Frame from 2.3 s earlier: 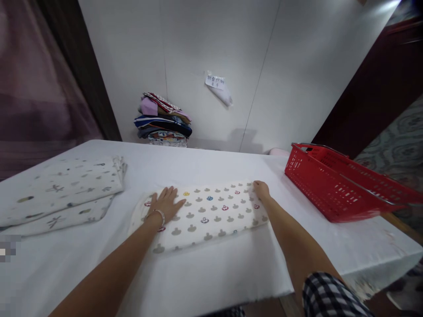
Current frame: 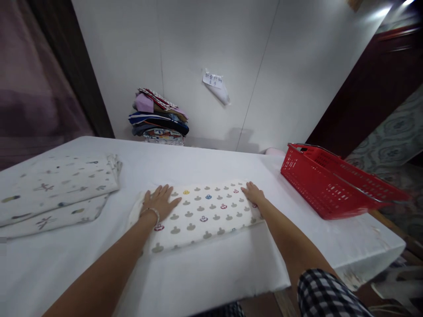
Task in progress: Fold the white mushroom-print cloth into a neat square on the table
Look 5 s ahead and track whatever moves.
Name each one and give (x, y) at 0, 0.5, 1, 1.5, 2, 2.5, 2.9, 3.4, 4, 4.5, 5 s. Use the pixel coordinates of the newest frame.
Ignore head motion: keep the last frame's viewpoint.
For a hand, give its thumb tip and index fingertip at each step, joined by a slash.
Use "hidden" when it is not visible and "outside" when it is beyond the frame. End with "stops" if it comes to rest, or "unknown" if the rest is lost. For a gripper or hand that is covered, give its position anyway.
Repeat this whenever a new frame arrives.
right hand: (242, 188)/(246, 183) (238, 190)/(241, 184) (234, 201)/(235, 193) (235, 208)/(235, 201) (220, 219)/(218, 212) (220, 222)/(218, 212) (220, 222)/(218, 213) (220, 222)/(217, 213) (175, 200)/(172, 200) (155, 197)/(153, 198) (154, 196)/(153, 199)

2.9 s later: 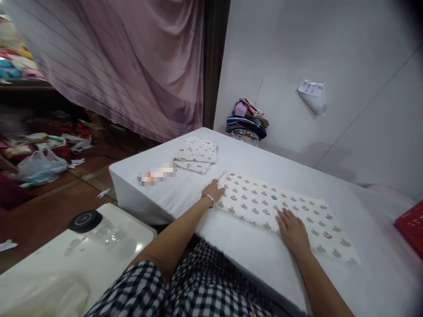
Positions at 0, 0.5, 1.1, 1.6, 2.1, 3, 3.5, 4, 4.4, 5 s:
left hand: (224, 189)/(217, 182) (229, 176)/(224, 174) (228, 176)/(226, 176) (227, 176)/(227, 177) (227, 176)/(227, 177) (227, 175)/(226, 177) (225, 171)/(226, 177) (225, 173)/(226, 176) (227, 175)/(227, 177) (229, 177)/(228, 178)
right hand: (280, 220)/(278, 213) (279, 220)/(277, 213) (248, 183)/(245, 181) (234, 174)/(233, 174) stops

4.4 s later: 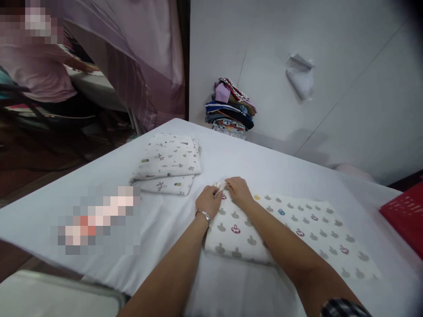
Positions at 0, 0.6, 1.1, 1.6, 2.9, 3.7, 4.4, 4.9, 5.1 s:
left hand: (220, 192)/(220, 193) (224, 195)/(223, 196) (220, 193)/(221, 195) (224, 190)/(221, 195) (224, 185)/(221, 188) stops
right hand: (228, 186)/(224, 184) (230, 186)/(225, 187) (230, 190)/(227, 191) (230, 190)/(226, 191) (228, 188)/(224, 181) (240, 186)/(237, 181) (234, 187)/(232, 187) stops

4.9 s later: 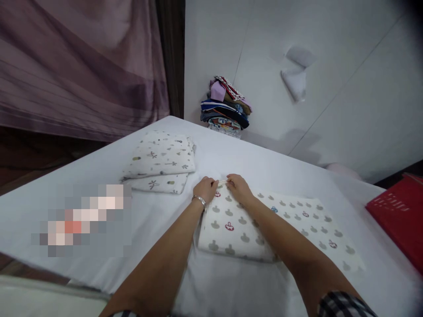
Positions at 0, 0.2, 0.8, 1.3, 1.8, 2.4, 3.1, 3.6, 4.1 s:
left hand: (217, 180)/(216, 187) (217, 180)/(215, 187) (217, 181)/(215, 187) (217, 181)/(215, 187) (217, 181)/(216, 187) (217, 185)/(217, 188) (217, 181)/(218, 186) (220, 182)/(217, 187) (218, 182)/(219, 179)

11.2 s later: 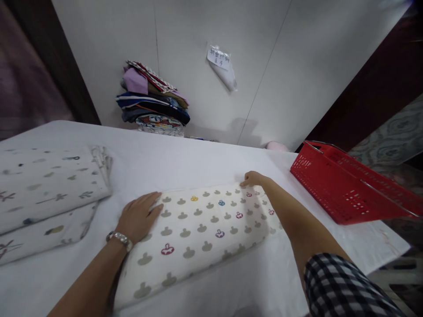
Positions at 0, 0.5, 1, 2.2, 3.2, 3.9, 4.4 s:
left hand: (160, 204)/(161, 195) (160, 204)/(161, 195) (160, 205)/(160, 195) (159, 204)/(161, 195) (160, 202)/(163, 194) (149, 211)/(144, 199) (139, 253)/(130, 240)
right hand: (241, 186)/(245, 183) (245, 183)/(252, 182) (251, 181)/(254, 180) (255, 185)/(256, 177) (273, 200)/(275, 197) (275, 206)/(279, 209) (274, 205)/(276, 209)

